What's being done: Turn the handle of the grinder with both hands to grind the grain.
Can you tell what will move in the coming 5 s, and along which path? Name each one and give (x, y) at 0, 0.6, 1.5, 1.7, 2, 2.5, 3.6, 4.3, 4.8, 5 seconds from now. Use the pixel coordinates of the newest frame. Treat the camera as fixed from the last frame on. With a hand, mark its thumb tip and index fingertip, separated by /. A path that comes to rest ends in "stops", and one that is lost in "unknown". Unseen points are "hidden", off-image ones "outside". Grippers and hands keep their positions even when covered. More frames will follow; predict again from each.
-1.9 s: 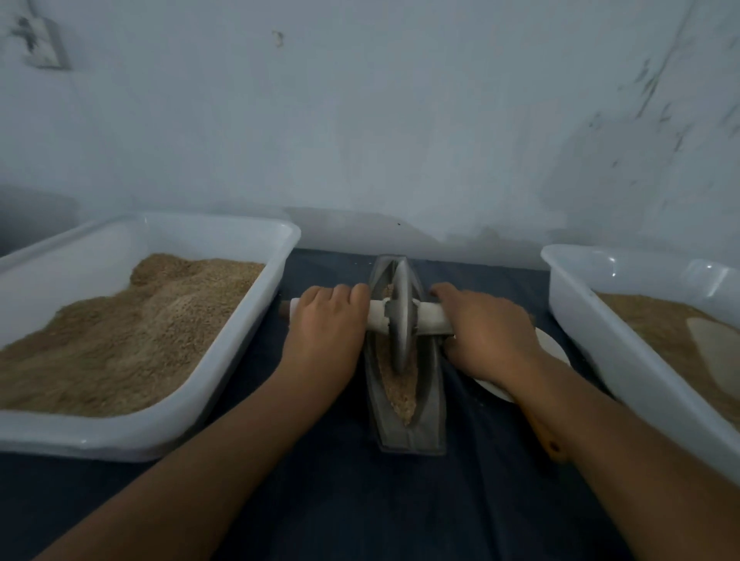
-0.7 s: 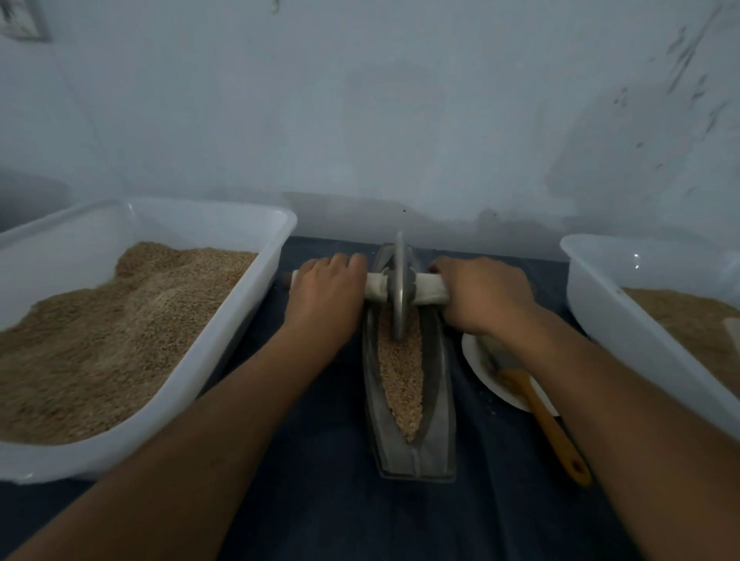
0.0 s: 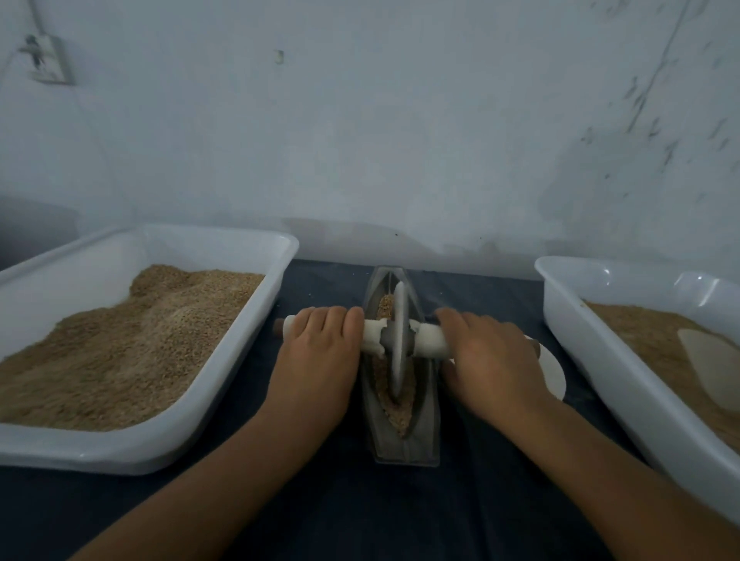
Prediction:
metal grinding wheel with white handle: (399, 338) (397, 303) (400, 333) (396, 315) (399, 300) (395, 334) (401, 308) (405, 348) (399, 309) (393, 304)
left hand: (356, 360)/(361, 316) (349, 306)/(352, 288) (358, 353)/(366, 312) (351, 324)/(357, 296) (349, 298)/(356, 284) (345, 359)/(359, 310) (354, 308)/(361, 285) (354, 369)/(368, 326) (351, 307)/(355, 291) (343, 308)/(349, 290)
right hand: (445, 362)/(439, 323) (431, 316)/(424, 300) (439, 351)/(437, 317) (432, 326)/(428, 287) (432, 322)/(419, 293) (437, 349)/(431, 312) (438, 328)/(428, 311) (446, 364)/(446, 341) (435, 327)/(423, 307) (432, 318)/(423, 301)

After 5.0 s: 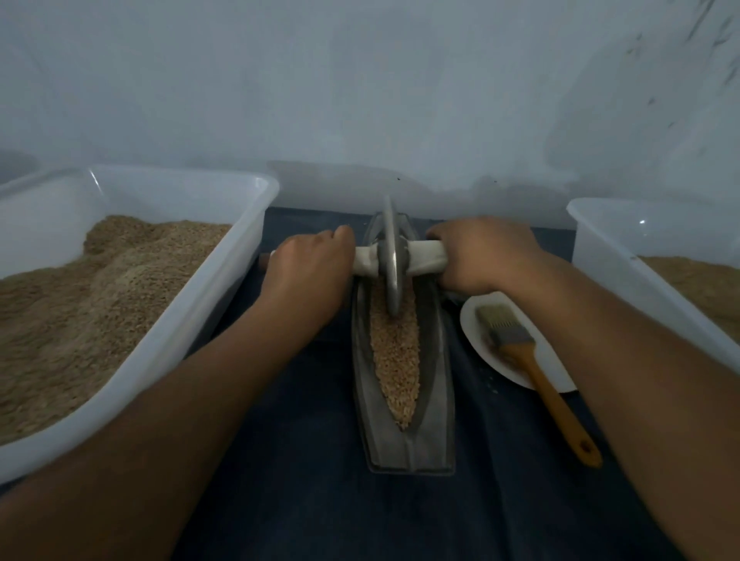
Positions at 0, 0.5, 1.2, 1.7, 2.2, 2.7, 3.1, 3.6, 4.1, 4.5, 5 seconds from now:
metal grinding wheel with white handle: (393, 258) (395, 305) (402, 269) (403, 275) (411, 315) (394, 271) (401, 266) (407, 315) (399, 284) (400, 259) (407, 306)
left hand: (333, 263)/(340, 242) (337, 344)/(345, 279) (344, 281)/(353, 247) (343, 292)/(355, 258) (352, 336)/(367, 282) (336, 291)/(350, 244) (341, 270)/(354, 238) (346, 349)/(361, 283) (340, 309)/(354, 253) (340, 266)/(351, 226) (337, 344)/(356, 265)
right hand: (441, 274)/(430, 254) (452, 324)/(443, 272) (445, 286)/(435, 266) (448, 295)/(438, 271) (466, 328)/(459, 301) (445, 283)/(445, 268) (446, 286)/(436, 267) (462, 335)/(453, 293) (441, 295)/(438, 272) (444, 284)/(440, 265) (460, 325)/(452, 288)

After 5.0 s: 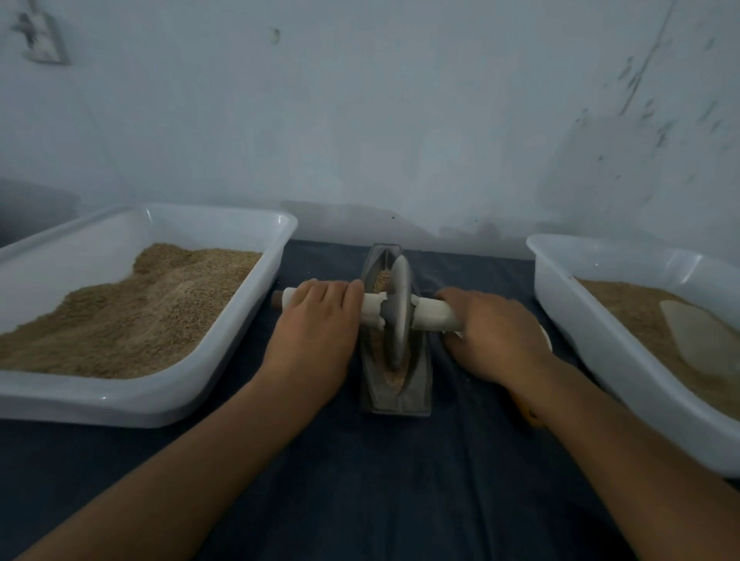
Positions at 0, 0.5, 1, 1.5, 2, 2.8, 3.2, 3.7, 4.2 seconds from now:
metal grinding wheel with white handle: (399, 311) (392, 299) (394, 279) (393, 311) (389, 294) (397, 294) (397, 314) (391, 283) (397, 288)
left hand: (345, 340)/(361, 279) (346, 319)/(355, 281) (347, 287)/(355, 258) (348, 350)/(361, 280) (344, 319)/(353, 275) (347, 310)/(358, 277) (343, 353)/(354, 287) (347, 293)/(351, 269) (349, 292)/(357, 272)
right hand: (440, 327)/(434, 299) (431, 308)/(431, 294) (430, 298)/(426, 284) (440, 329)/(430, 285) (431, 302)/(429, 287) (435, 315)/(429, 264) (442, 328)/(436, 289) (430, 295)/(426, 280) (430, 306)/(427, 287)

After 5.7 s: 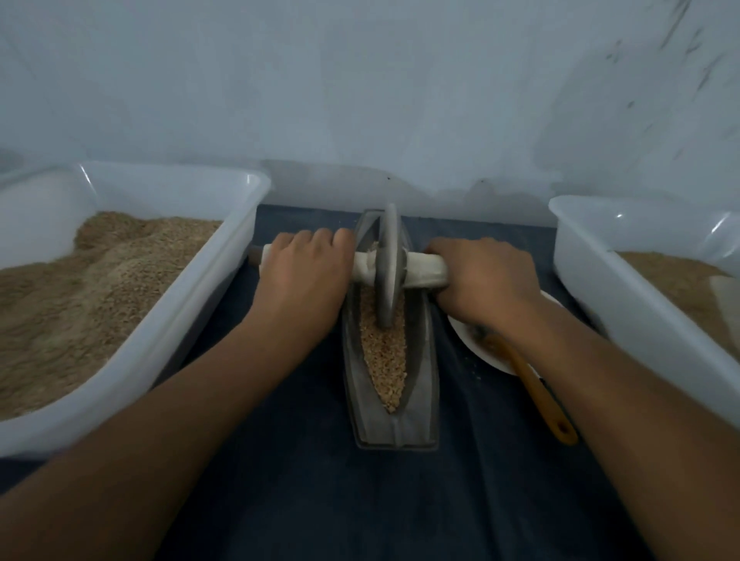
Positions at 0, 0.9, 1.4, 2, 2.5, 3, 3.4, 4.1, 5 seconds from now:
metal grinding wheel with white handle: (390, 267) (385, 267) (383, 249) (381, 302) (389, 268) (386, 256) (392, 295) (391, 260) (391, 300)
left hand: (332, 272)/(340, 248) (331, 289)/(347, 228) (327, 264)/(336, 224) (324, 350)/(341, 270) (335, 276)/(344, 242) (326, 265)/(335, 239) (325, 339)/(346, 266) (332, 275)/(341, 247) (328, 344)/(346, 268)
right hand: (435, 284)/(428, 260) (432, 284)/(426, 256) (427, 262)/(417, 240) (447, 309)/(440, 279) (434, 284)/(433, 265) (428, 271)/(429, 258) (449, 306)/(438, 279) (435, 283)/(431, 265) (446, 317)/(443, 279)

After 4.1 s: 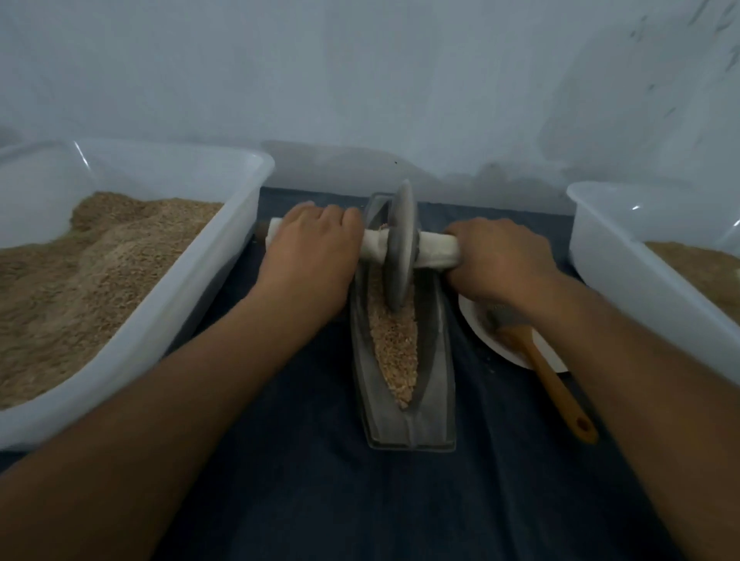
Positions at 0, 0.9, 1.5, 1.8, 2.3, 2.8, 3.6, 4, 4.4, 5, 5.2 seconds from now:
metal grinding wheel with white handle: (401, 246) (403, 288) (399, 247) (399, 233) (401, 275) (398, 274) (399, 251) (407, 290) (394, 268) (399, 238) (400, 255)
left hand: (339, 261)/(349, 232) (335, 334)/(355, 253) (338, 259)/(351, 208) (335, 231)/(344, 207) (338, 303)/(353, 239) (334, 301)/(350, 246) (333, 250)/(342, 234) (341, 311)/(357, 263) (331, 285)/(343, 245) (334, 239)/(340, 216) (338, 256)/(346, 237)
right hand: (447, 271)/(443, 252) (461, 308)/(459, 267) (448, 267)/(448, 247) (445, 259)/(447, 243) (461, 292)/(448, 261) (450, 283)/(444, 258) (453, 269)/(442, 251) (469, 310)/(450, 264) (449, 275)/(439, 246) (441, 258)/(428, 233) (449, 276)/(434, 249)

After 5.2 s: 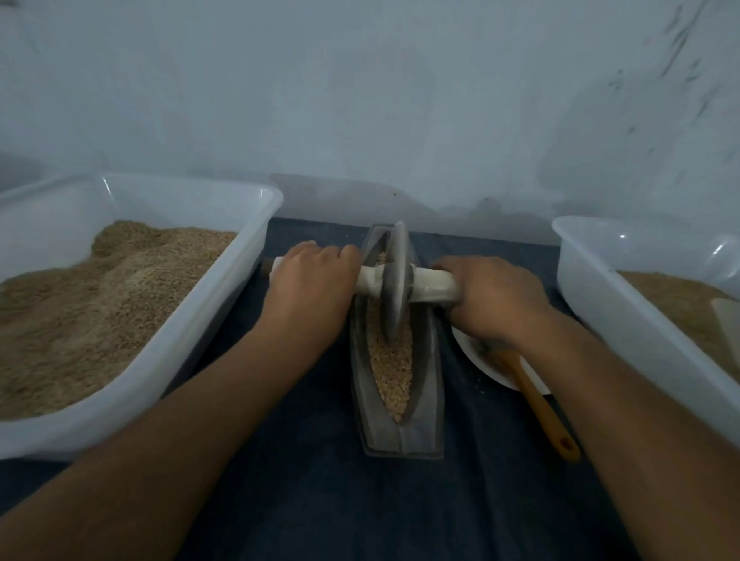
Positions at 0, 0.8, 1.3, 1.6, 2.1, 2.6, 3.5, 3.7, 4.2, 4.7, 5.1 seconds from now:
metal grinding wheel with white handle: (397, 282) (395, 297) (394, 264) (394, 279) (403, 315) (395, 288) (397, 286) (397, 304) (395, 314) (396, 274) (398, 273)
left hand: (339, 282)/(347, 265) (338, 311)/(347, 288) (346, 262)/(348, 247) (341, 277)/(347, 265) (345, 341)/(359, 290) (340, 299)/(349, 271) (339, 299)/(350, 273) (338, 326)/(357, 281) (335, 356)/(355, 273) (341, 273)/(349, 253) (342, 273)/(351, 251)
right hand: (442, 302)/(428, 277) (442, 306)/(439, 286) (431, 284)/(421, 257) (441, 299)/(431, 267) (455, 339)/(451, 295) (438, 301)/(440, 274) (442, 303)/(432, 275) (447, 322)/(443, 284) (461, 337)/(455, 299) (437, 297)/(442, 280) (436, 296)/(434, 278)

